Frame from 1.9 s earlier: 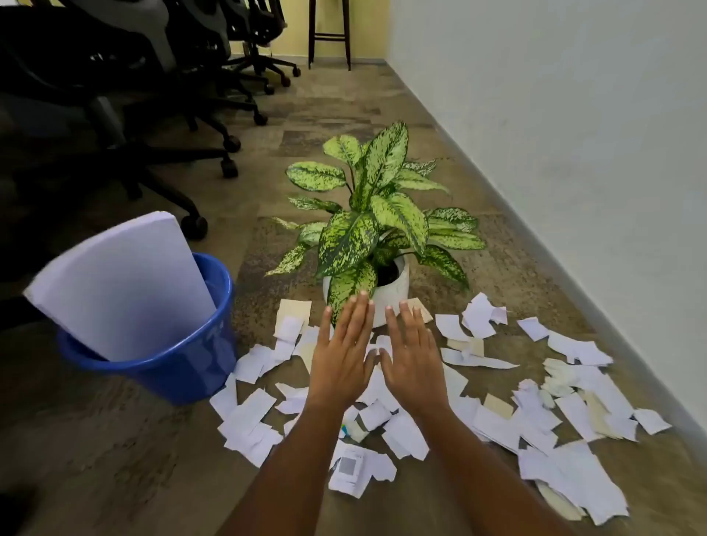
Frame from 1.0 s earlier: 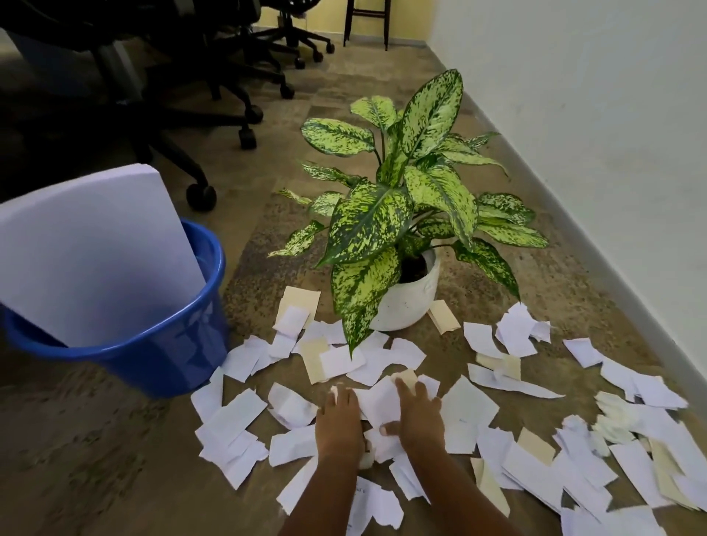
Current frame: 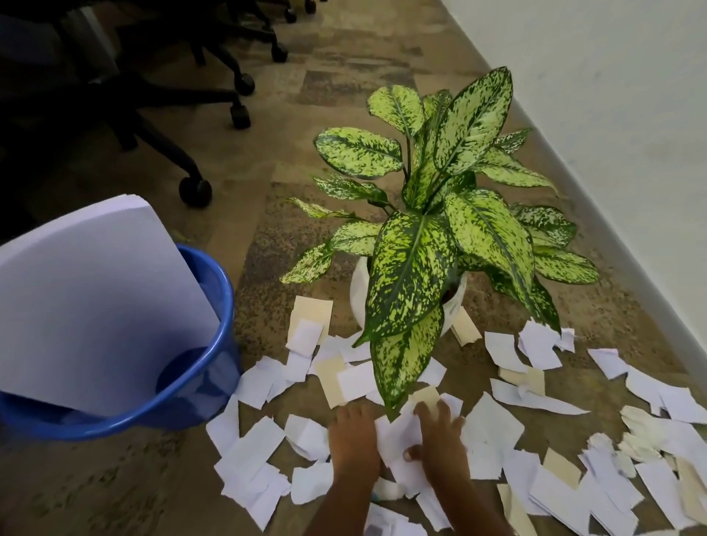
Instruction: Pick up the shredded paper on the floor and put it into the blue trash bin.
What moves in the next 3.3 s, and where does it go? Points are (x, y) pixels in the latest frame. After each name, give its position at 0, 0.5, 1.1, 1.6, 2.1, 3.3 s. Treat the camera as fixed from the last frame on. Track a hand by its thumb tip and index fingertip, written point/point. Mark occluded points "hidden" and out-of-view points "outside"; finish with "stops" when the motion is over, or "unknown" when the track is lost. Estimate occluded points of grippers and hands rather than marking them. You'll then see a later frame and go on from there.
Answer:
bunch of white paper scraps: (395, 438) (382, 426) (251, 340) (184, 368) stops
bunch of white paper scraps: (254, 465) (254, 465) (254, 465) (254, 465) (280, 456) (297, 458)
left hand: (374, 436)/(364, 403) (341, 429)/(332, 420) (179, 359)/(171, 343) (213, 389)/(223, 366) (270, 463)/(228, 428) (280, 466)/(275, 473)
right hand: (406, 448)/(415, 401) (409, 419)/(417, 412) (259, 372)/(264, 343) (236, 361)/(226, 357) (297, 450)/(318, 406) (317, 474)/(321, 434)

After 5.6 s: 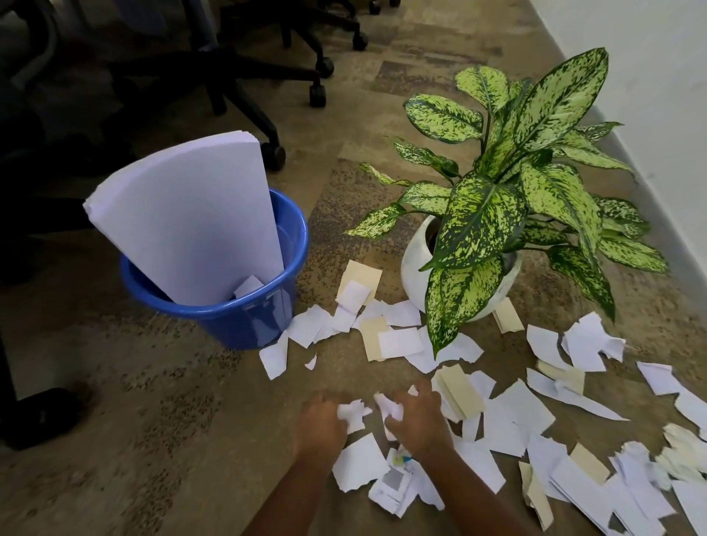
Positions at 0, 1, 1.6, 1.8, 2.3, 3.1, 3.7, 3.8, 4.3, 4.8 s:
bunch of white paper scraps: (370, 425) (372, 395) (261, 252) (238, 253) (250, 291) (250, 291) (250, 291) (250, 291) (250, 291) hidden
paper scraps with printed label: (394, 485) (394, 485) (394, 485) (394, 485) (394, 485) (398, 454) (379, 420) (370, 405) (295, 256) (246, 275)
left hand: (343, 402)/(326, 384) (368, 391)/(358, 382) (237, 244)/(218, 230) (216, 239)/(192, 235) (371, 437)/(358, 399) (377, 444)/(366, 431) (362, 423)/(357, 404) (362, 413)/(347, 387) (278, 266)/(264, 247) (256, 287)/(245, 246)
right hand: (381, 402)/(395, 376) (375, 392)/(378, 392) (263, 259)/(288, 234) (260, 260)/(277, 233) (396, 427)/(405, 414) (427, 454)/(416, 442) (397, 401)/(400, 389) (397, 399)/(396, 387) (311, 286)/(300, 272) (294, 269)/(274, 257)

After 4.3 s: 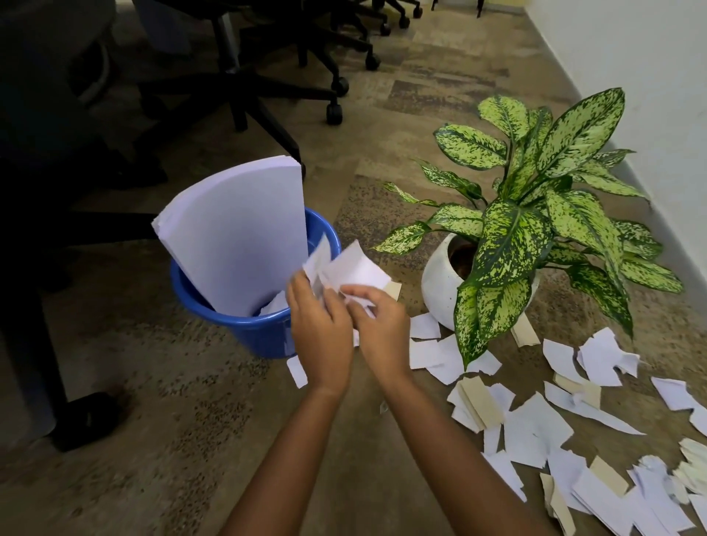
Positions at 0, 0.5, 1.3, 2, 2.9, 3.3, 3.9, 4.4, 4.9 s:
paper scraps with printed label: (342, 273) (297, 290) (297, 290) (297, 290) (297, 290) (297, 290) hidden hidden hidden
bunch of small white paper scraps: (336, 337) (336, 337) (336, 337) (344, 325) (373, 284) (284, 229) (270, 299) stops
bunch of white and cream paper scraps: (428, 354) (428, 354) (428, 354) (428, 354) (428, 354) (428, 354) (428, 354) (414, 365) (407, 363)
small colorful wrapper: hidden (384, 400) (369, 382) hidden (386, 321) (318, 270) hidden hidden hidden
left hand: (323, 282)/(308, 264) (298, 300)/(288, 262) (325, 380)/(316, 338) (356, 366)/(336, 320) (375, 294)/(372, 294) (274, 235)/(275, 240) (349, 328)/(348, 296) (347, 383)/(353, 349) (374, 356)/(386, 375)
right hand: (350, 300)/(339, 286) (333, 283)/(314, 272) (366, 386)/(367, 372) (369, 343)/(365, 325) (379, 306)/(377, 302) (312, 255)/(311, 253) (353, 299)/(336, 286) (398, 383)/(420, 342) (396, 377)/(393, 351)

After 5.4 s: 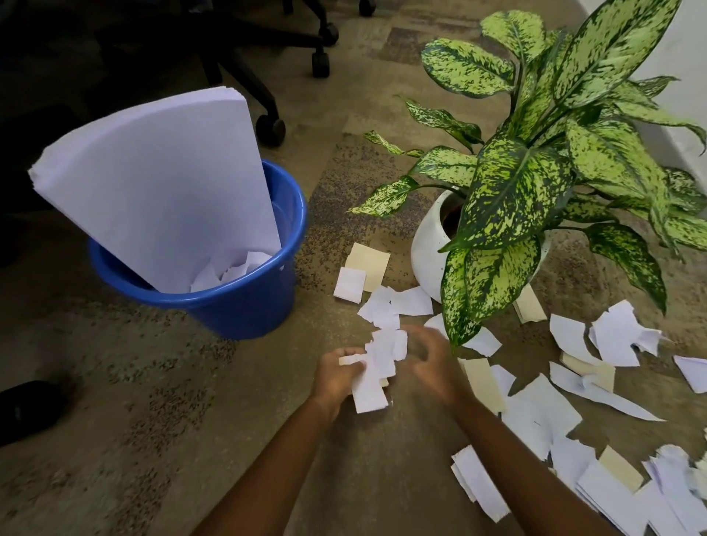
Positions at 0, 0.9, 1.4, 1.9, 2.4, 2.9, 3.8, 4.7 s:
bunch of white and cream paper scraps: (373, 372) (395, 358) (363, 363) (343, 362) (336, 365) (282, 236) (233, 268) (233, 268)
left hand: (363, 362)/(364, 351) (395, 355)/(377, 338) (353, 359)/(342, 345) (336, 364)/(328, 349) (321, 373)/(315, 361) (259, 242)/(251, 231) (319, 348)/(326, 320) (327, 309)/(330, 314)
right hand: (408, 353)/(406, 328) (408, 338)/(416, 338) (386, 350)/(425, 322) (344, 354)/(361, 314) (356, 370)/(357, 365) (277, 244)/(281, 242) (333, 258)/(318, 256) (349, 317)/(379, 287)

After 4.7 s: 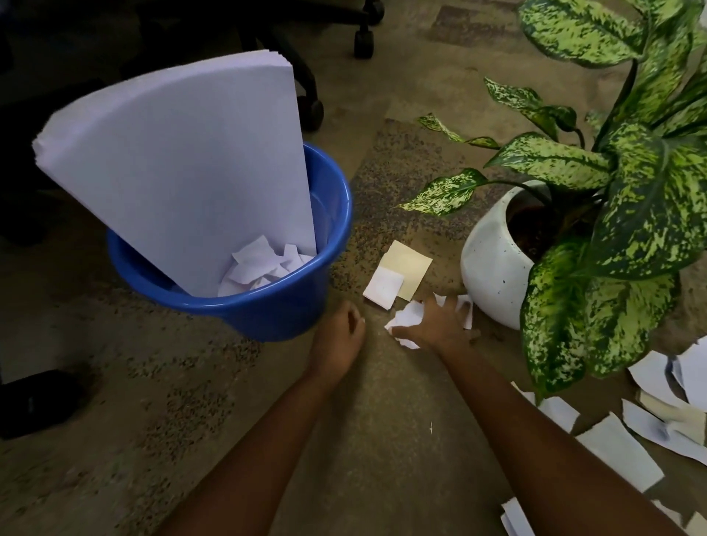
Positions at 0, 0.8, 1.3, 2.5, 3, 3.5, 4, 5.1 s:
few white paper scraps: (425, 318) (430, 309) (439, 347) (322, 206) (266, 255) stops
beige square of paper: (404, 269) (404, 269) (404, 269) (404, 269) (404, 269) (404, 269) (411, 288) (489, 424)
bunch of white and beige paper scraps: (591, 437) (591, 437) (591, 437) (591, 437) (591, 437) (591, 437) (591, 437) (537, 422)
left hand: (363, 316)/(366, 322) (409, 289)/(388, 258) (403, 292)/(380, 279) (250, 144)/(256, 153) (386, 253)/(400, 204) (381, 335)/(371, 298) (381, 341)/(373, 304) (449, 409)/(445, 390)
right hand: (384, 325)/(418, 293) (434, 316)/(436, 289) (439, 328)/(451, 307) (304, 186)/(312, 186) (388, 250)/(381, 240) (425, 307)/(448, 313) (411, 310)/(451, 307) (515, 438)/(528, 401)

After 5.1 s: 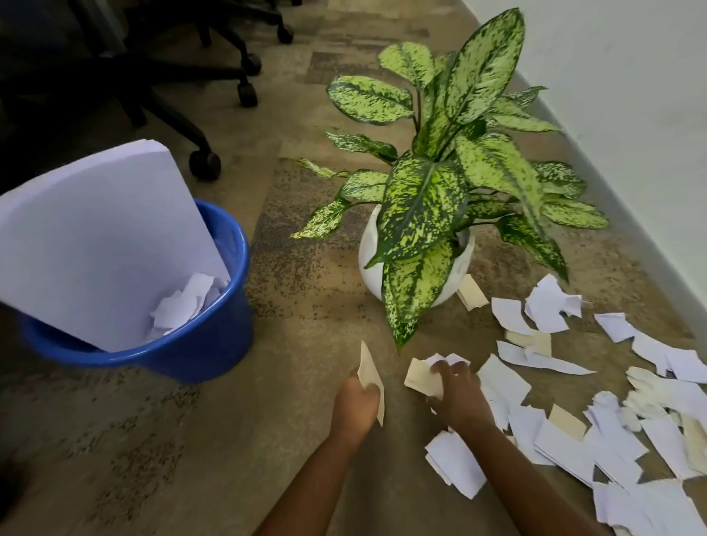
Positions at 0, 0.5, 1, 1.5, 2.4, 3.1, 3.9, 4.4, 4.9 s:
beige square of paper: (370, 379) (382, 367) (443, 378) (463, 375) (357, 356) (83, 299) hidden hidden hidden
bunch of white and beige paper scraps: (436, 376) (401, 384) (458, 396) (457, 391) (377, 370) (215, 284) (176, 300) stops
flat white paper pieces: (455, 462) (455, 462) (455, 462) (455, 462) (455, 462) (455, 462) (455, 462) (455, 462) (437, 454)
left hand: (370, 387)/(368, 375) (391, 371)/(394, 367) (441, 387)/(423, 376) (450, 387)/(431, 365) (357, 348)/(345, 344) (114, 288)/(119, 274) (300, 396)/(302, 333) (428, 479)/(398, 426) (427, 456)/(427, 430)
right hand: (427, 394)/(433, 363) (401, 397)/(392, 376) (471, 408)/(517, 357) (455, 390)/(465, 362) (378, 360)/(378, 342) (207, 268)/(218, 267) (300, 338)/(279, 340) (444, 424)/(462, 393) (424, 432)/(439, 398)

